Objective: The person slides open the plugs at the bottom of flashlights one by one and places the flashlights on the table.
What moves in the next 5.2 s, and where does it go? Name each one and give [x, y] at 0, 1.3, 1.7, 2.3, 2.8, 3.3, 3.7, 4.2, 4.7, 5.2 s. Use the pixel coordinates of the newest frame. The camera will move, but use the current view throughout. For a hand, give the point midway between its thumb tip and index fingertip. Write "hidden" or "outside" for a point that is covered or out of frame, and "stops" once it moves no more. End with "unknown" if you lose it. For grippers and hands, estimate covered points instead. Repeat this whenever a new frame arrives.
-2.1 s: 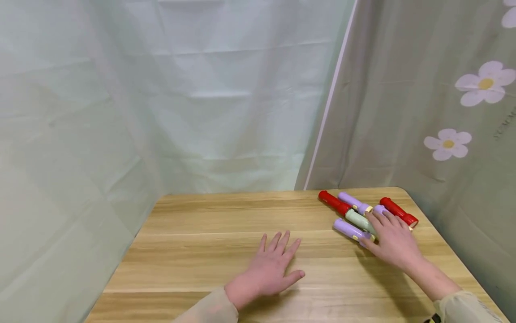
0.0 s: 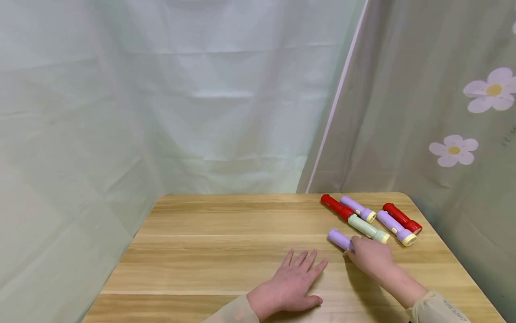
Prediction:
purple flashlight: [347, 243] [340, 243] [334, 237] [323, 231] [311, 226] [304, 224] [300, 224] [299, 224] stops
left hand: [318, 281] [284, 256] [282, 248] [282, 233] [283, 217] [283, 213] [281, 214] stops
right hand: [342, 255] [331, 248] [326, 241] [313, 236] [301, 232] [294, 231] [290, 231] stops

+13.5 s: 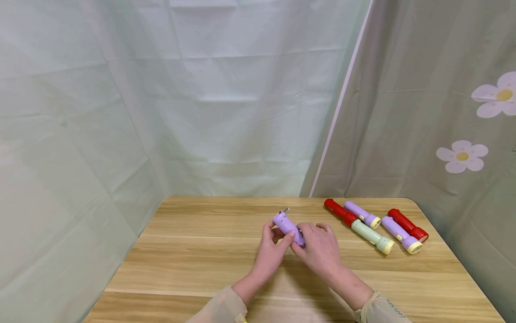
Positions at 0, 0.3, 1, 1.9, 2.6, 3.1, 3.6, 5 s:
purple flashlight: [290, 231] [290, 231] [289, 230] [276, 229] [248, 232] [220, 229] [206, 229] [205, 232]
left hand: [278, 227] [281, 231] [281, 229] [267, 227] [239, 229] [211, 225] [195, 224] [191, 223]
right hand: [286, 236] [286, 237] [283, 236] [290, 239] [307, 247] [318, 249] [321, 250] [325, 251]

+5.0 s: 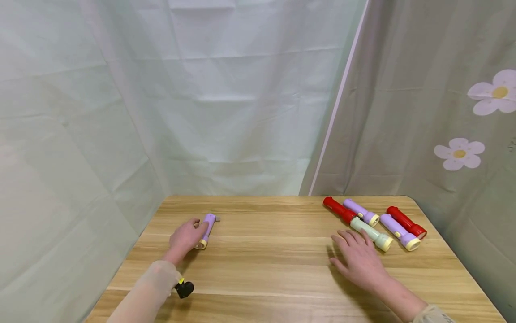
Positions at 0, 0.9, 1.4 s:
left hand: [192, 222] [222, 214] [249, 227]
right hand: [324, 248] [350, 235] [364, 233]

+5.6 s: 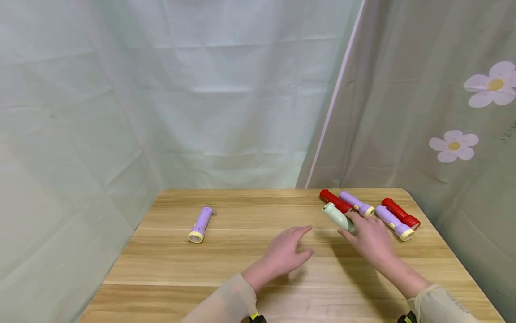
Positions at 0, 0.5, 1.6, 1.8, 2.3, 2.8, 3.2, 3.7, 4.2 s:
pale green flashlight: [341, 220] [322, 220] [301, 219] [299, 219] [297, 219] stops
left hand: [304, 238] [288, 220] [284, 209] [283, 210] [281, 210] stops
right hand: [334, 225] [313, 225] [293, 224] [292, 224] [290, 225] [287, 225] stops

